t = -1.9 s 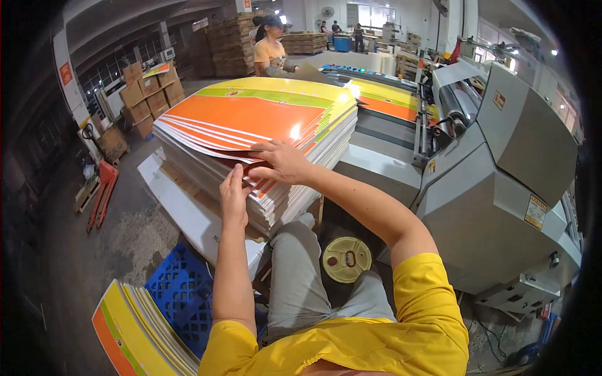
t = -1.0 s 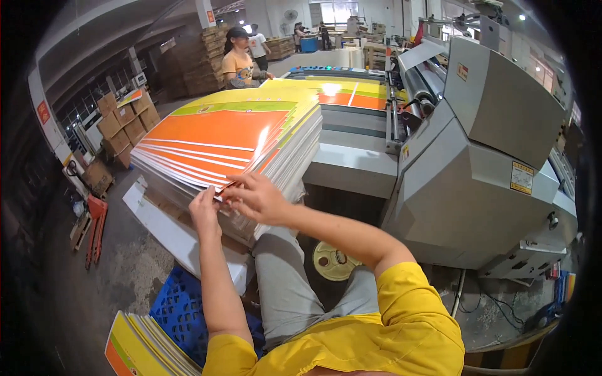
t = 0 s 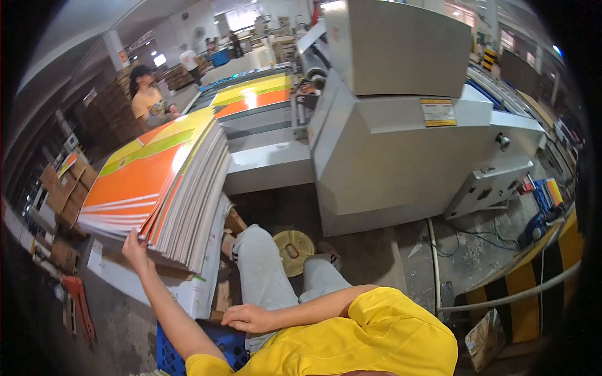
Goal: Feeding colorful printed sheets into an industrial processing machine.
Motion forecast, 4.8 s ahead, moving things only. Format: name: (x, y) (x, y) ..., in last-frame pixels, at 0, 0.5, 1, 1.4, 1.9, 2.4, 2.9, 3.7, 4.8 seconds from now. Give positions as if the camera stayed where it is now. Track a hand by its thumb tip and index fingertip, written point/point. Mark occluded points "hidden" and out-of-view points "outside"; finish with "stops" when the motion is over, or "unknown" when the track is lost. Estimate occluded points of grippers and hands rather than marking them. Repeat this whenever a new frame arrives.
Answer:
fanned bunch of orange, green and yellow printed sheets: (149, 169) (151, 162) (147, 170) (143, 170) (139, 173) (140, 172) (141, 175) (142, 174) (128, 185)
left hand: (131, 228)/(135, 228) (127, 231)/(132, 229) (129, 232)/(135, 232) (130, 233)/(136, 234) (132, 234)/(137, 233) (131, 236)/(138, 236) (131, 238)/(138, 236) (132, 236)/(139, 235) (144, 233)/(146, 230)
right hand: (232, 326)/(226, 324) (235, 321)/(228, 319) (226, 316)/(220, 316) (229, 320)/(224, 321) (230, 330)/(225, 330) (229, 338)/(226, 337) (233, 334)/(229, 335) (233, 335)/(230, 335) (150, 218)/(151, 214)

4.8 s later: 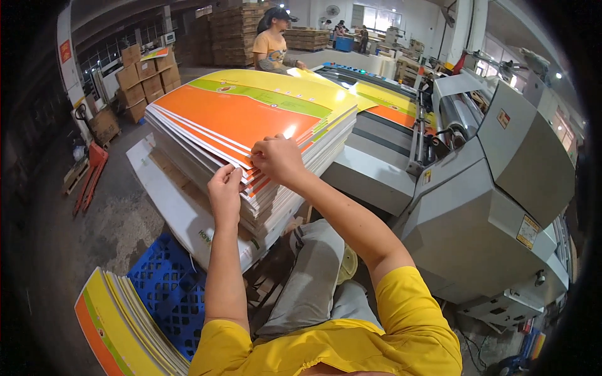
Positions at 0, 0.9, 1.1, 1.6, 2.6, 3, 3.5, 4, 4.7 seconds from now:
fanned bunch of orange, green and yellow printed sheets: (252, 111) (259, 111) (260, 109) (261, 111) (246, 111) (261, 96) (252, 109) (251, 109) (238, 113)
left hand: (238, 168)/(240, 166) (233, 168)/(234, 168) (232, 168)/(234, 168) (229, 164)/(236, 163) (230, 170)/(224, 161) (230, 161)/(235, 165) (227, 164)/(234, 162) (238, 171)/(238, 165) (229, 167)/(229, 159)
right hand: (255, 158)/(257, 154) (247, 180)/(248, 173) (247, 179)/(248, 172) (243, 173)/(245, 166) (243, 160)/(249, 158) (248, 105)/(243, 112) (239, 164)/(237, 156) (235, 151)/(235, 149) (241, 161)/(248, 159)

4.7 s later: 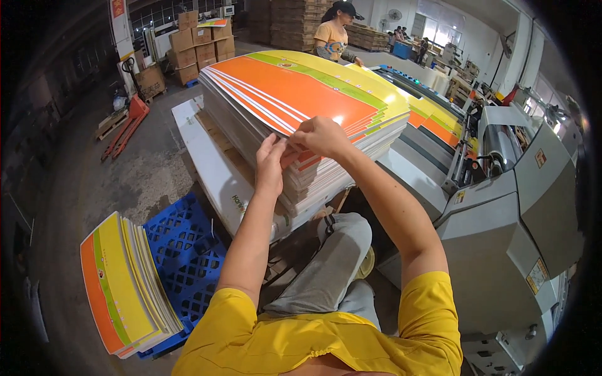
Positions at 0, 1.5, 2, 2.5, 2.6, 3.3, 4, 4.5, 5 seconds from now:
fanned bunch of orange, green and yellow printed sheets: (301, 90) (318, 91) (301, 88) (297, 91) (297, 91) (295, 89) (316, 82) (297, 92) (299, 89)
left hand: (282, 138)/(282, 132) (282, 131)/(286, 127) (297, 143)/(297, 135) (285, 138)/(275, 128) (284, 137)/(275, 127) (286, 138)/(281, 130) (287, 140)/(273, 131) (284, 137)/(286, 131) (287, 135)/(289, 130)
right hand: (295, 136)/(300, 136) (294, 126)/(293, 124) (307, 131)/(300, 125) (306, 139)/(304, 136) (306, 140)/(305, 137) (294, 133)/(301, 136) (314, 89)/(309, 94) (300, 134)/(307, 137) (302, 128)/(310, 128)

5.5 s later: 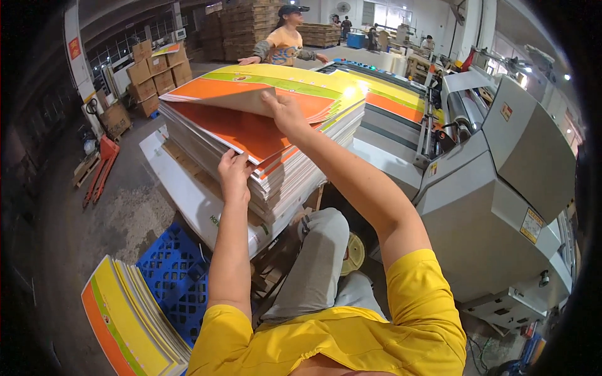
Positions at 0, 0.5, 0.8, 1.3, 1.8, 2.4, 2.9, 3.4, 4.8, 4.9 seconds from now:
fanned bunch of orange, green and yellow printed sheets: (265, 91) (243, 103) (243, 105) (251, 101) (259, 100) (259, 99) (259, 104) (242, 88) (234, 103) (244, 100)
left hand: (243, 152)/(240, 144) (239, 150)/(242, 145) (240, 151)/(243, 146) (238, 151)/(241, 148) (235, 151)/(233, 148) (244, 154)/(248, 157) (243, 154)/(248, 157) (251, 154)/(252, 147) (242, 146)/(238, 142) (242, 146)/(240, 145)
right hand: (261, 98)/(256, 105) (259, 141)/(252, 136) (259, 145)/(261, 145) (248, 148)/(253, 145) (251, 144)/(258, 139) (249, 135)/(247, 133) (254, 148)/(253, 144) (263, 105)/(264, 112) (259, 135)/(265, 130) (257, 141)/(260, 132)

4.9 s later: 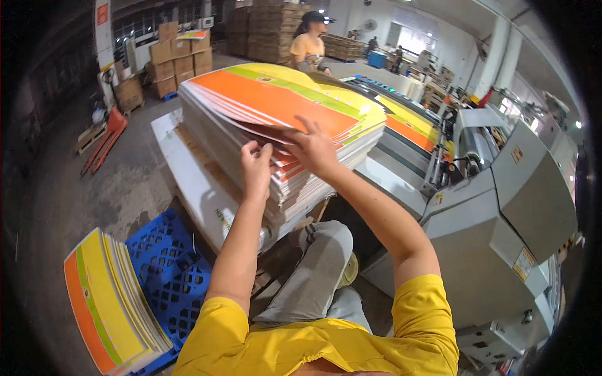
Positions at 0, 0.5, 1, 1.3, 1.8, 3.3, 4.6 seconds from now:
left hand: (268, 144)/(265, 143) (272, 156)/(276, 157) (280, 155)/(280, 147) (279, 155)/(279, 145) (270, 149)/(272, 144) (268, 149)/(258, 142) (269, 144)/(268, 140)
right hand: (285, 143)/(289, 134) (285, 141)/(286, 142) (306, 102)/(297, 115) (289, 147)/(283, 143) (289, 154)/(286, 144) (297, 151)/(293, 147) (294, 145)/(297, 135)

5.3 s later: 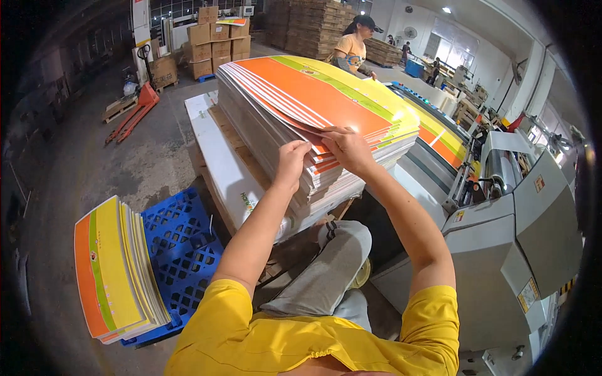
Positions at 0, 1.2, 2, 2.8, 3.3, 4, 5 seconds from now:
fanned bunch of orange, green and yellow printed sheets: (315, 95) (315, 86) (321, 91) (343, 104) (338, 98) stops
left hand: (309, 144)/(313, 149) (309, 142)/(314, 152) (308, 140)/(311, 139) (281, 122)/(283, 124) (282, 109)/(283, 111) (286, 105)/(288, 108) (285, 106)/(286, 112)
right hand: (328, 142)/(317, 134) (335, 117)/(332, 116) (330, 122)/(324, 122) (275, 253)/(276, 251) unknown

